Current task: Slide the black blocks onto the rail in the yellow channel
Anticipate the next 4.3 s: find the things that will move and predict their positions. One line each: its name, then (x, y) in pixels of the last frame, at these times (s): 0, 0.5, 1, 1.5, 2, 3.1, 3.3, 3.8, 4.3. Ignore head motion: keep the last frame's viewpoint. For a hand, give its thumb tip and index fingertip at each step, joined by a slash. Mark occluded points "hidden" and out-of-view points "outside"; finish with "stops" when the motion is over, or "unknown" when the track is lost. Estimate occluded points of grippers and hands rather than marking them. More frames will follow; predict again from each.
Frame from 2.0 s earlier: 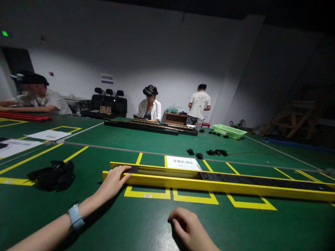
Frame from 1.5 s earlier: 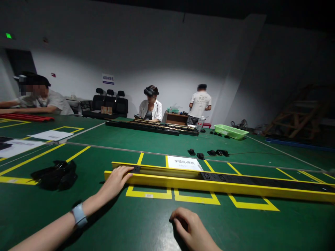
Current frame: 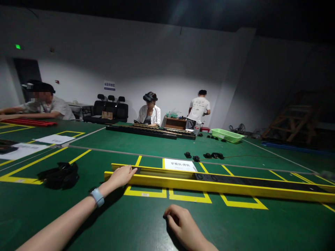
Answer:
black block: (138, 170) (138, 171) (139, 170) (144, 171) (150, 172) (166, 173) (168, 174) (176, 175) (185, 175)
left hand: (137, 168)/(132, 174) (135, 168)/(135, 171) (137, 170)/(136, 174) (141, 170)/(140, 174) (147, 171)/(145, 176) (163, 173)/(161, 177) (166, 173)/(164, 177) (175, 174)/(173, 178) (183, 175)/(181, 178)

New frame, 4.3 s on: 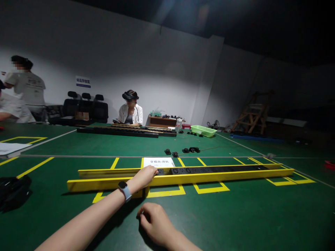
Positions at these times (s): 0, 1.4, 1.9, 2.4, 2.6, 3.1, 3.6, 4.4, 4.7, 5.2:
black block: (161, 172) (168, 171) stops
black block: hidden hidden hidden hidden hidden (58, 170) (68, 176) (69, 175) (70, 175) (75, 174)
left hand: (158, 171)/(157, 175) (121, 169)/(122, 173) (38, 180)/(47, 170) (24, 201)/(31, 180) (30, 197)/(33, 179) (66, 167)/(69, 162) (66, 175)/(68, 168) (65, 175)/(69, 170) (66, 175)/(70, 170) (70, 175)/(75, 170)
right hand: (144, 216)/(138, 217) (142, 216)/(136, 219) (137, 215)/(136, 217) (137, 215)/(136, 218) (137, 215)/(136, 218) (139, 213)/(137, 215) (147, 202)/(148, 183) (149, 205)/(150, 185) (149, 206)/(151, 188) (147, 207)/(149, 193)

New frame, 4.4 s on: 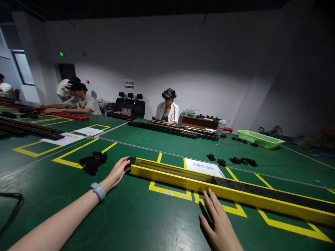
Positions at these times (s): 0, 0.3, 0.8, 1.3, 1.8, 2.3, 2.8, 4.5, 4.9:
black block: (131, 161) (132, 161) (136, 162) (137, 162) (138, 162) (139, 162) (145, 164) hidden (171, 171)
left hand: (130, 161)/(131, 157) (130, 161)/(132, 157) (133, 162)/(135, 158) (134, 162)/(135, 159) (134, 163)/(136, 160) (134, 163)/(136, 162) (140, 164)/(142, 164) unknown
right hand: (203, 215)/(204, 193) (203, 216)/(202, 196) (201, 216)/(200, 201) (202, 216)/(201, 200) (202, 216)/(200, 200) (202, 217)/(200, 200) (202, 216)/(201, 199) (202, 217)/(200, 203) (202, 216)/(200, 202)

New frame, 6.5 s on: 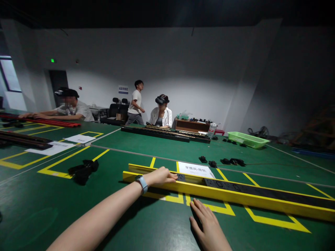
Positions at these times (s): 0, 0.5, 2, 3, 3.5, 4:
black block: (181, 178) (187, 179) (202, 181) stops
black block: hidden hidden hidden hidden (90, 161) (103, 164)
left hand: (177, 182)/(180, 178) (183, 183)/(186, 181) (199, 187)/(202, 185) (108, 160)/(104, 152) (101, 165)/(101, 159) (105, 167)/(106, 160)

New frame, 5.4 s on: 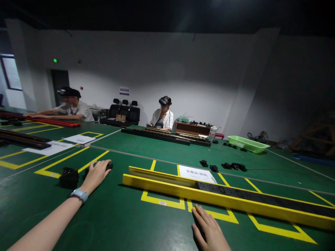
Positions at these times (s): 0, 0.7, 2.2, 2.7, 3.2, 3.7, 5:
black block: (109, 166) (119, 170) (123, 169) (123, 169) (123, 169) (124, 169) (129, 170)
left hand: (110, 168)/(111, 162) (123, 166)/(125, 164) (127, 169)/(128, 165) (127, 169)/(129, 166) (127, 169)/(129, 166) (128, 169)/(130, 166) (129, 170)/(131, 165)

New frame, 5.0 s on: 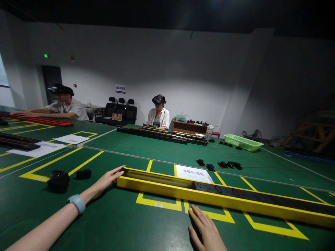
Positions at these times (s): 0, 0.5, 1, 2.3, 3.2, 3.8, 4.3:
black block: (124, 172) (126, 172) hidden (130, 173) (141, 176) (151, 177) (157, 179)

